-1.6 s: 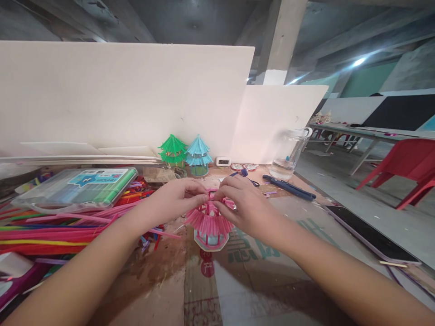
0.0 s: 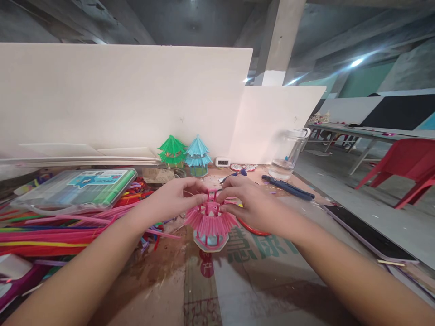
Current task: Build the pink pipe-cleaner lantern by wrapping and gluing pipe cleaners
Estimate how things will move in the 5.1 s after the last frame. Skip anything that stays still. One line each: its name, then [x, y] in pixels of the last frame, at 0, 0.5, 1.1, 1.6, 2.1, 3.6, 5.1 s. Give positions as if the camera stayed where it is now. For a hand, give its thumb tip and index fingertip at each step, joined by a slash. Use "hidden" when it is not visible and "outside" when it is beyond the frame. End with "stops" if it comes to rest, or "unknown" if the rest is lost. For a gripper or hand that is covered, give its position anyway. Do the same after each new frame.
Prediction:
blue hot glue gun: [240, 173] [240, 173] [240, 173] [240, 173] [240, 173] [238, 177] [263, 170]
left hand: [213, 197]/[210, 197] [214, 199]/[213, 199] [213, 198]/[210, 195] [215, 199]/[211, 197] [214, 200]/[212, 199] [209, 192]/[208, 193] [218, 206]/[219, 194]
right hand: [220, 205]/[216, 209] [217, 205]/[214, 209] [217, 205]/[214, 209] [216, 206]/[214, 209] [217, 205]/[214, 210] [244, 183]/[243, 174] [261, 183]/[257, 192]

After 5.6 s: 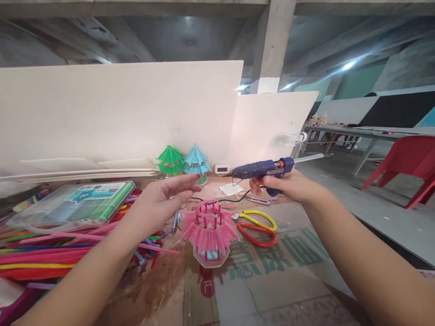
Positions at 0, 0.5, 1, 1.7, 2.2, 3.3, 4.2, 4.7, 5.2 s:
blue hot glue gun: [264, 170] [265, 170] [265, 170] [264, 171] [266, 170] [263, 178] [262, 184] [256, 191] [253, 194]
left hand: [199, 191]/[200, 177] [128, 141]/[128, 160] [196, 203]/[184, 217] [199, 201]/[199, 208] [135, 147]/[126, 176] [212, 222]/[218, 206] [211, 217]/[211, 214] [208, 212]/[210, 216] [207, 213]/[209, 217]
right hand: [260, 180]/[254, 191] [261, 180]/[254, 191] [261, 181]/[254, 191] [259, 183]/[253, 192] [261, 181]/[253, 191] [261, 194]/[257, 202] [264, 199]/[261, 206] [258, 208]/[253, 207] [251, 211]/[244, 207]

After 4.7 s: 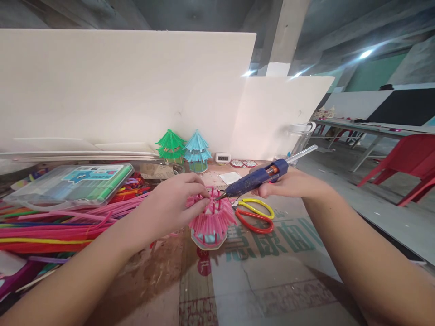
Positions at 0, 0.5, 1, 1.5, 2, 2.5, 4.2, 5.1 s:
blue hot glue gun: [258, 178] [254, 181] [254, 181] [254, 180] [255, 181] [256, 180] hidden [229, 168]
right hand: [259, 195]/[253, 194] [252, 198]/[244, 194] [253, 197]/[238, 194] [250, 198]/[239, 193] [250, 198]/[239, 194] [251, 196]/[238, 190] unknown

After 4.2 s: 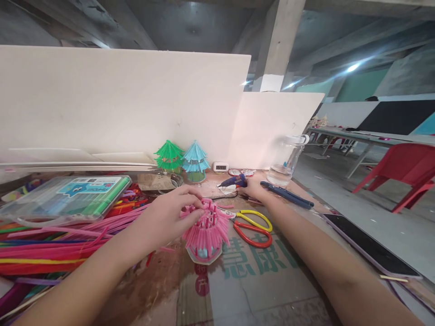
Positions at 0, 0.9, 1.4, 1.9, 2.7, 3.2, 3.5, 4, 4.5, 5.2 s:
blue hot glue gun: hidden [227, 178] [230, 180] [234, 181] [234, 186] stops
left hand: [201, 209]/[201, 214] [203, 210]/[203, 217] [202, 209]/[201, 218] [201, 210]/[200, 216] [203, 213]/[205, 215] [203, 204]/[204, 204] [204, 206]/[206, 206] [200, 204]/[201, 207] [201, 206]/[202, 209] [196, 201]/[204, 202]

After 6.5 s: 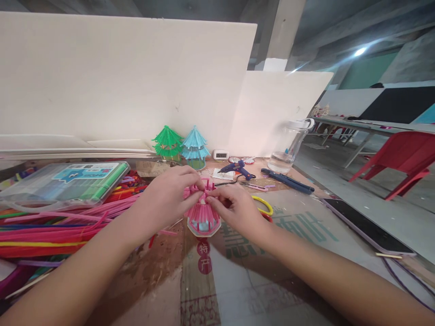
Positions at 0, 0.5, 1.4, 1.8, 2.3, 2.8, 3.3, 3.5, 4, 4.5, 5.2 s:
left hand: [202, 192]/[201, 193] [201, 190]/[203, 189] [196, 189]/[203, 193] [197, 188]/[204, 190] [199, 189]/[205, 192] [198, 189]/[201, 180] [199, 187]/[204, 186] [198, 186]/[202, 187] [200, 188]/[201, 190] [201, 188]/[200, 193] [192, 206]/[196, 172]
right hand: [207, 198]/[205, 203] [207, 198]/[206, 203] [223, 203]/[217, 202] [218, 208]/[208, 202] [218, 208]/[208, 203] [219, 205]/[212, 200] [213, 195]/[206, 195] [210, 195]/[203, 196] [204, 194]/[200, 199] [206, 194]/[201, 199] [229, 181]/[225, 184]

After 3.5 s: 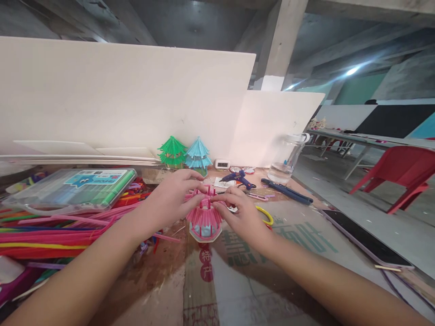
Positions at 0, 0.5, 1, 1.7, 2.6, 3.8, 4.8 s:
pink pipe-cleaner lantern: [205, 215] [204, 215] [205, 214] [205, 212] [206, 210] [208, 206] [213, 198]
left hand: [204, 193]/[207, 194] [205, 195]/[206, 197] [206, 195]/[205, 200] [196, 212]/[201, 180] [201, 188]/[204, 189] [204, 190]/[197, 169] [243, 211]/[242, 181]
right hand: [214, 201]/[208, 203] [209, 200]/[204, 206] [210, 200]/[205, 206] [232, 189]/[228, 192] [216, 209]/[213, 195] [257, 162]/[251, 168] [269, 157]/[256, 167]

